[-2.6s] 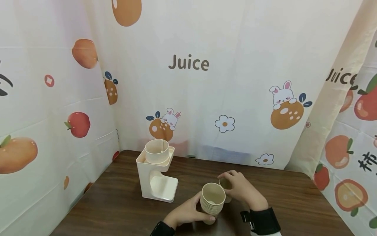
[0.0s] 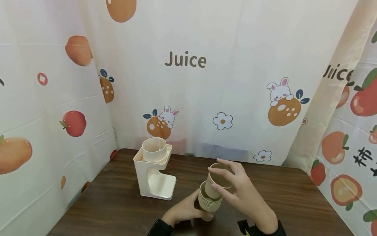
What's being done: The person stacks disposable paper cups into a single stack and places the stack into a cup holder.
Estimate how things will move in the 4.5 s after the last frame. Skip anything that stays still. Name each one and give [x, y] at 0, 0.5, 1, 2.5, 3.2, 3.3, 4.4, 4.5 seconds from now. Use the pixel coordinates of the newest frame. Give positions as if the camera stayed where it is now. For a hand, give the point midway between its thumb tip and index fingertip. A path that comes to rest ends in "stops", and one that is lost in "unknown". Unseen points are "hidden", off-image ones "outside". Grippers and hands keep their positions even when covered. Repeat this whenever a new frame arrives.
stack of paper cups: [209, 202] [208, 202] [208, 201] [209, 198] [209, 198] [209, 198] [198, 175] [197, 173]
single paper cup: [219, 180] [214, 185] [210, 192] hidden hidden hidden hidden hidden
left hand: [210, 201] [209, 200] [210, 203] [208, 204] [206, 202] [206, 202] [195, 178] [194, 176]
right hand: [213, 180] [206, 187] [203, 193] [214, 201] [214, 204] [214, 203] [204, 179] [203, 176]

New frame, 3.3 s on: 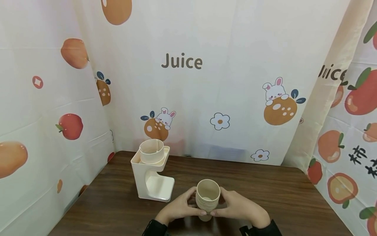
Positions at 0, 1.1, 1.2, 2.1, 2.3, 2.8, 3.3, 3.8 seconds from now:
stack of paper cups: [207, 199] [196, 176] [195, 174] [169, 145] [161, 139] [150, 128] [149, 135] [147, 137]
left hand: [204, 202] [193, 179] [192, 177] [165, 153] [157, 147] [147, 135] [146, 140] [143, 143]
right hand: [212, 204] [202, 180] [201, 177] [177, 152] [171, 145] [160, 133] [158, 138] [155, 141]

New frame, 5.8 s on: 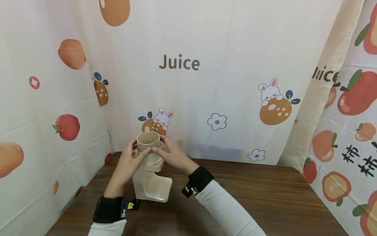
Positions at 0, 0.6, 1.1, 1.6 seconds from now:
right hand: [153, 143] [153, 145] [153, 145] [157, 149]

